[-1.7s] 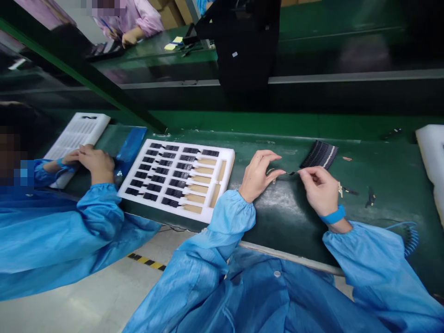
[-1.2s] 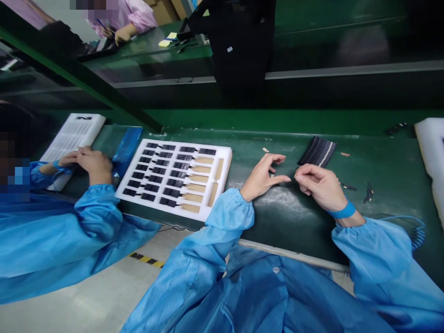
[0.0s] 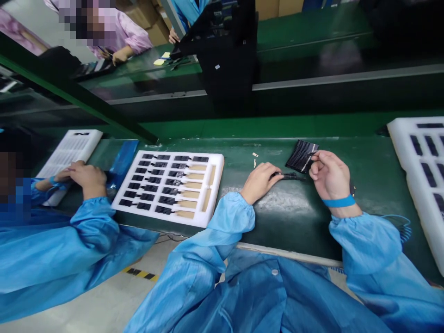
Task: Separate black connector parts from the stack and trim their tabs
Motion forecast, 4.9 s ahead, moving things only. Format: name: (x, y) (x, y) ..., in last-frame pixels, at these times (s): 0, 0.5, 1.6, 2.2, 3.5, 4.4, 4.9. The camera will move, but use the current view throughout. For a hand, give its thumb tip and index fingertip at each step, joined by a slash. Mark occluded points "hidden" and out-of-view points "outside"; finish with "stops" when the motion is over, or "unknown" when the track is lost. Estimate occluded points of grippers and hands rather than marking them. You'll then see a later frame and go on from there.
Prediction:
black plastic connector part: (290, 176) (279, 170) stops
small black flex cable: (312, 155) (302, 161) (301, 161) (286, 171) stops
left hand: (283, 176)/(281, 174) (275, 173)/(274, 169) (275, 171)/(274, 171) (283, 175)/(283, 171) (282, 176)/(285, 171) (284, 175)/(285, 171) (284, 172)/(283, 172)
right hand: (319, 155)/(317, 155) (300, 168)/(302, 155) (299, 165)/(307, 160) (289, 173)/(292, 165) (290, 177)/(289, 170) (290, 176)/(287, 170) (291, 178)/(282, 169)

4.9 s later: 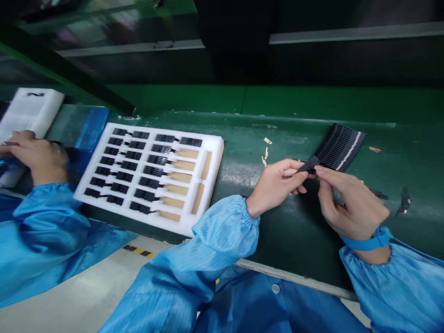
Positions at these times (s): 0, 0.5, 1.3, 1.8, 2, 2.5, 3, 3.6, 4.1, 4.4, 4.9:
black plastic connector part: (309, 166) (305, 165) (306, 172) (312, 176) (313, 175) (310, 179) (314, 174) (317, 176) (317, 183) (314, 182) (317, 187)
left hand: (314, 173)/(309, 170) (310, 169)/(303, 173) (308, 184)/(305, 176) (325, 192)/(309, 181) (317, 189)/(310, 179) (304, 184)/(310, 174) (324, 185)/(307, 175) (328, 187)/(311, 177) (324, 188)/(314, 177) (319, 186)/(313, 178) (320, 189)/(315, 182)
right hand: (323, 182)/(317, 170) (335, 178)/(335, 162) (318, 177)/(317, 178) (322, 180)/(326, 188) (322, 180)/(325, 187) (320, 178)/(323, 181) (326, 174)/(327, 175) (325, 173)/(329, 177) (327, 180)/(327, 176) (332, 179)/(330, 175) (342, 174)/(343, 178)

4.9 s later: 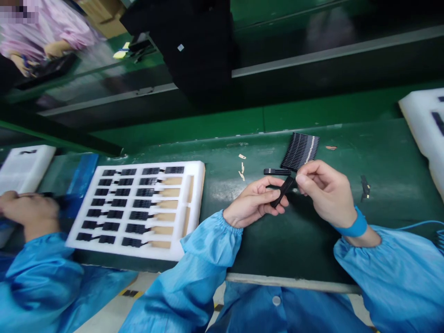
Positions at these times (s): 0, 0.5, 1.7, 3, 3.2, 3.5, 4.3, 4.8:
black plastic connector part: (282, 191) (286, 192) (280, 198) (274, 197) (273, 206) (270, 190) (267, 185) (297, 115)
left hand: (283, 193)/(283, 186) (284, 195)/(285, 190) (282, 198)/(284, 192) (280, 195)/(284, 189) (283, 201)/(286, 197) (285, 189)/(280, 183) (260, 168)/(266, 173) (274, 174)/(273, 173)
right hand: (297, 177)/(300, 180) (297, 178)/(300, 182) (290, 187)/(282, 188) (285, 191)/(277, 182) (295, 184)/(283, 192) (296, 170)/(284, 172) (296, 172)/(298, 174) (320, 156)/(316, 156)

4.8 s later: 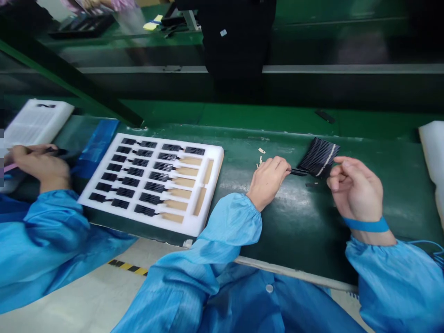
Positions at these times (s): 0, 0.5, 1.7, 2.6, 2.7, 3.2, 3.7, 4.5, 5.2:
black plastic connector part: (294, 170) (288, 162) (276, 168) (282, 174) (285, 176) (281, 176) (278, 173) (275, 170) (261, 160)
small black flex cable: (312, 184) (313, 186) (312, 175) (294, 183) (295, 183) (297, 182) (298, 180) (296, 177) (282, 184)
left hand: (290, 172)/(288, 171) (281, 166)/(281, 162) (292, 172)/(285, 177) (292, 179)/(291, 174) (293, 180)/(292, 178) (283, 178)/(284, 179) (288, 175)/(290, 170) (287, 173)/(284, 175) (275, 159)/(273, 159)
right hand: (341, 162)/(337, 161) (320, 190)/(319, 188) (318, 180)/(315, 179) (297, 186)/(297, 188) (299, 185)/(297, 187) (302, 184)/(301, 187) (302, 184)/(301, 187) (307, 181)/(305, 184) (294, 177)/(289, 182)

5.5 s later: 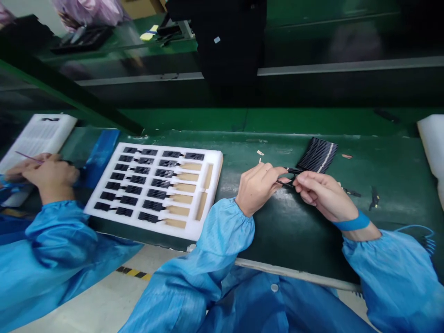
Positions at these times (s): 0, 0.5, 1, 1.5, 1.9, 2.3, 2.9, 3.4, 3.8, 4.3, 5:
black plastic connector part: (283, 182) (281, 172) (292, 175) (294, 176) (294, 175) (294, 175) (294, 175) (293, 175) (294, 175) (294, 178) (289, 174)
small black flex cable: (292, 183) (301, 171) (303, 174) (301, 176) (301, 176) (301, 176) (302, 176) (301, 176) (301, 175) (302, 175) (300, 171)
left hand: (290, 181)/(285, 174) (288, 178)/(285, 167) (295, 184)/(296, 177) (294, 185)/(298, 178) (295, 184)/(298, 177) (294, 185)/(298, 178) (294, 185)/(298, 178) (294, 185)/(299, 179) (294, 186)/(299, 178) (296, 186)/(299, 179) (293, 180)/(291, 177)
right hand: (297, 177)/(296, 187) (300, 178)/(305, 180) (297, 178)/(303, 179) (299, 180)/(302, 180) (299, 180)/(303, 181) (299, 180)/(302, 181) (299, 181)/(302, 181) (299, 181)/(302, 182) (299, 180)/(302, 181) (299, 180)/(304, 182) (301, 178)/(305, 173)

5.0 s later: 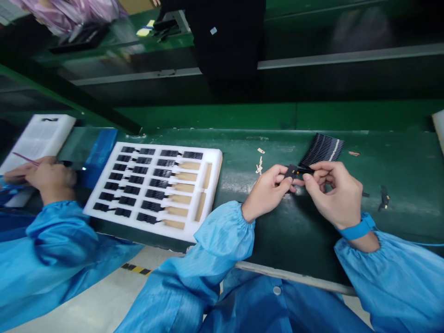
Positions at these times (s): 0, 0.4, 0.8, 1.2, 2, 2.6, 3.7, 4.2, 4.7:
black plastic connector part: (292, 173) (293, 178) (296, 178) (297, 178) (297, 178) (299, 177) (296, 182) stops
left hand: (296, 179)/(294, 176) (294, 186)/(292, 183) (298, 190)/(296, 185) (297, 189)/(297, 185) (294, 186)/(299, 179) (301, 185)/(300, 180) (302, 183)/(296, 183) stops
right hand: (305, 177)/(309, 172) (303, 179)/(301, 178) (306, 181)/(308, 185) (307, 182)/(309, 186) (305, 178)/(308, 178) (302, 177)/(308, 179) (303, 180)/(305, 180) (313, 174)/(317, 176) (313, 172)/(318, 176)

